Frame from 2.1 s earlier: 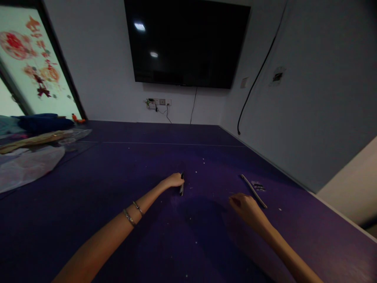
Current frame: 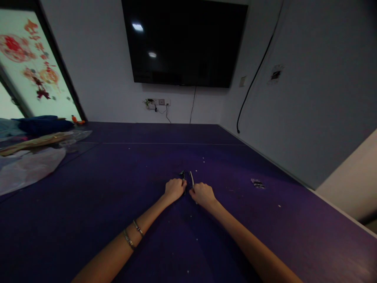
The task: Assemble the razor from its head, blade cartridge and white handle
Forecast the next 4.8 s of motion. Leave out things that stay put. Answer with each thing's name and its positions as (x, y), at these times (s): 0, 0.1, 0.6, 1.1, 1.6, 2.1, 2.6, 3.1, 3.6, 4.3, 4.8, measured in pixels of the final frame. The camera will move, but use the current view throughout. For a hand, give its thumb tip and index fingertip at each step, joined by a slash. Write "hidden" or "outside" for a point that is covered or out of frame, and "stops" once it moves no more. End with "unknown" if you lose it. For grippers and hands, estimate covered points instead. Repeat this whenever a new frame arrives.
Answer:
clear pack of blade cartridges: (257, 183) (257, 183) (258, 183) (258, 183) (257, 183) (218, 179) (203, 181) stops
left hand: (186, 181)/(182, 186) (186, 181)/(182, 187) (175, 175)/(173, 183) (172, 175)/(170, 183) (172, 175)/(170, 183) (172, 175)/(170, 183) (172, 175)/(170, 184) (172, 175)/(170, 184) (167, 173)/(167, 178) (159, 176)/(157, 171) (160, 176)/(160, 173)
right hand: (192, 189)/(195, 191) (192, 189)/(195, 192) (239, 181)/(233, 174) (266, 187)/(253, 177) (263, 186)/(252, 174) (223, 181)/(216, 169) (207, 186)/(198, 173) (207, 186)/(199, 173) (211, 177)/(208, 170) (224, 178)/(221, 174) (224, 178)/(221, 174)

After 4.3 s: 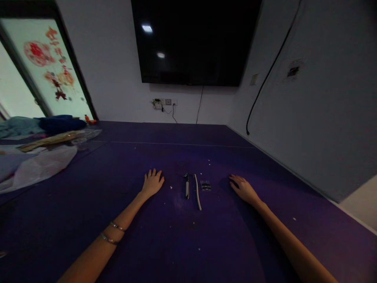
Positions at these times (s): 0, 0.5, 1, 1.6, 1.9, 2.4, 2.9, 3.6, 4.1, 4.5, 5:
black and silver razor: (187, 186) (187, 186) (187, 189) (177, 174) (172, 173) (174, 176) (174, 177) (182, 169) (184, 174) (187, 174) (189, 172)
white toothbrush-like handle: (197, 192) (197, 192) (197, 192) (197, 192) (197, 192) (197, 192) (197, 192) (197, 192) (197, 192) (197, 191) (205, 168)
small black razor head: (187, 175) (187, 175) (183, 170) (179, 165) (176, 167) (177, 170) (178, 171) hidden hidden hidden hidden
left hand: (163, 177)/(161, 172) (164, 177)/(164, 174) (191, 180)/(186, 181) (181, 166)/(181, 172) (175, 166)/(177, 171) (177, 168)/(177, 173) (177, 169)/(177, 174) (185, 164)/(187, 165) (189, 171)/(187, 170) (192, 172)/(190, 170) (196, 175)/(193, 174)
right hand: (230, 183)/(228, 178) (230, 183)/(228, 178) (231, 183)/(228, 178) (231, 183)/(229, 178) (231, 183)/(229, 178) (231, 183)/(229, 178) (231, 183)/(228, 178) (231, 183)/(228, 178) (234, 178)/(230, 176) (195, 193)/(201, 198) (210, 174)/(208, 180)

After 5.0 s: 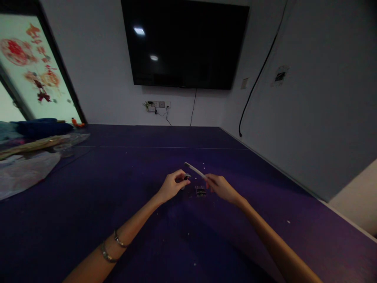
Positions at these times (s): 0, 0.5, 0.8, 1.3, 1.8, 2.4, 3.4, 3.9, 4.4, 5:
white toothbrush-like handle: (200, 174) (208, 175) (208, 177) (208, 174) (206, 172) (206, 174) (204, 176) (207, 173) (206, 177) (208, 177)
right hand: (205, 179)/(202, 185) (214, 176)/(209, 175) (214, 176)/(210, 175) (214, 174)/(210, 173) (214, 175)/(210, 172) (213, 176)/(209, 173) stops

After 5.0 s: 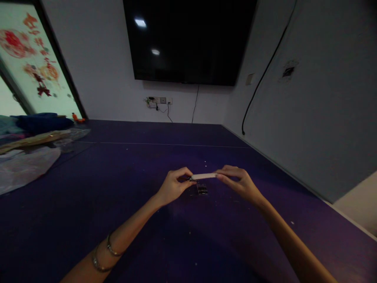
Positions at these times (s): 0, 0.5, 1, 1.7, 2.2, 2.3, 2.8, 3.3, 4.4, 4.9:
black and silver razor: (188, 179) (189, 176) (182, 168) (184, 168) (183, 167) (185, 168) (186, 170) (185, 171) (187, 173) (187, 174)
white toothbrush-like handle: (210, 175) (216, 160) (205, 171) (201, 183) (202, 189) (205, 182) (201, 185) (198, 190) (199, 185) (200, 190)
left hand: (196, 182)/(194, 181) (195, 179)/(190, 180) (182, 169)/(187, 173) (185, 170)/(186, 173) (185, 170)/(186, 174) (186, 171)/(187, 174) (187, 173)/(188, 175) (188, 174)/(188, 176) (190, 177)/(188, 177) (190, 177)/(191, 177)
right hand: (217, 176)/(212, 174) (222, 165)/(216, 169) (207, 174)/(204, 172) (204, 191)/(200, 179) (205, 196)/(200, 184) (207, 194)/(202, 181) (204, 196)/(200, 184) (199, 198)/(197, 186) (199, 197)/(197, 184) (201, 200)/(199, 186)

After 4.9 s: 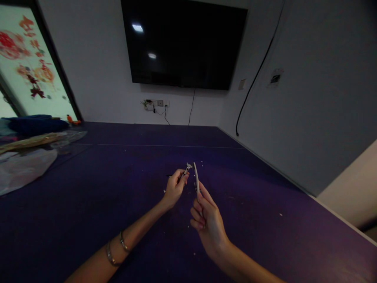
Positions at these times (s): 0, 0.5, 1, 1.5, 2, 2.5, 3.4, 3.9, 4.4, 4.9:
black and silver razor: (186, 171) (183, 168) (183, 174) (189, 179) (190, 182) (194, 184) (187, 182) (185, 180) (183, 176) (187, 180)
white toothbrush-like handle: (198, 186) (212, 168) (207, 173) (208, 174) (209, 176) (209, 177) (210, 177) (213, 174) (194, 176) (192, 184)
left hand: (188, 175)/(189, 175) (184, 169)/(188, 171) (189, 174)/(187, 181) (195, 179)/(190, 187) (200, 183)/(192, 189) (208, 197)/(192, 199) (195, 180)/(193, 190) (192, 177)/(186, 189) (192, 179)/(186, 185) (197, 182)/(189, 188)
right hand: (199, 194)/(197, 182) (214, 172)/(207, 173) (211, 170)/(215, 184) (214, 169)/(218, 181) (214, 170)/(219, 182) (214, 171)/(218, 184) (217, 171)/(223, 183) (220, 168)/(226, 180) (195, 180)/(193, 189) (194, 193)/(189, 203)

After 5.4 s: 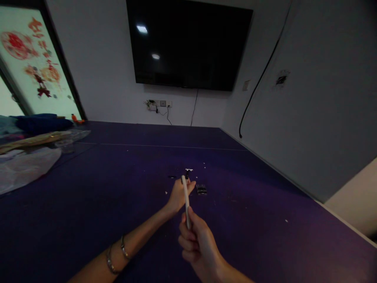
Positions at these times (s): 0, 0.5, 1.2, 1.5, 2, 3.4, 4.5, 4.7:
black and silver razor: (188, 177) (186, 179) (188, 182) (192, 184) (191, 185) (192, 182) (189, 187) (190, 186)
white toothbrush-like handle: (187, 199) (195, 193) (202, 166) (200, 174) (200, 177) (208, 177) (208, 181) (215, 177)
left hand: (196, 181)/(188, 188) (195, 182)/(189, 187) (191, 176)/(192, 182) (193, 183)/(195, 189) (192, 184)/(195, 190) (195, 181)/(195, 190) (194, 190)/(193, 197) (191, 189)/(190, 195)
right hand: (191, 204)/(185, 217) (197, 200)/(192, 214) (207, 170)/(205, 175) (205, 174)/(208, 183) (207, 174)/(210, 182) (211, 175)/(217, 185) (214, 179)/(220, 186) (219, 176)/(225, 182)

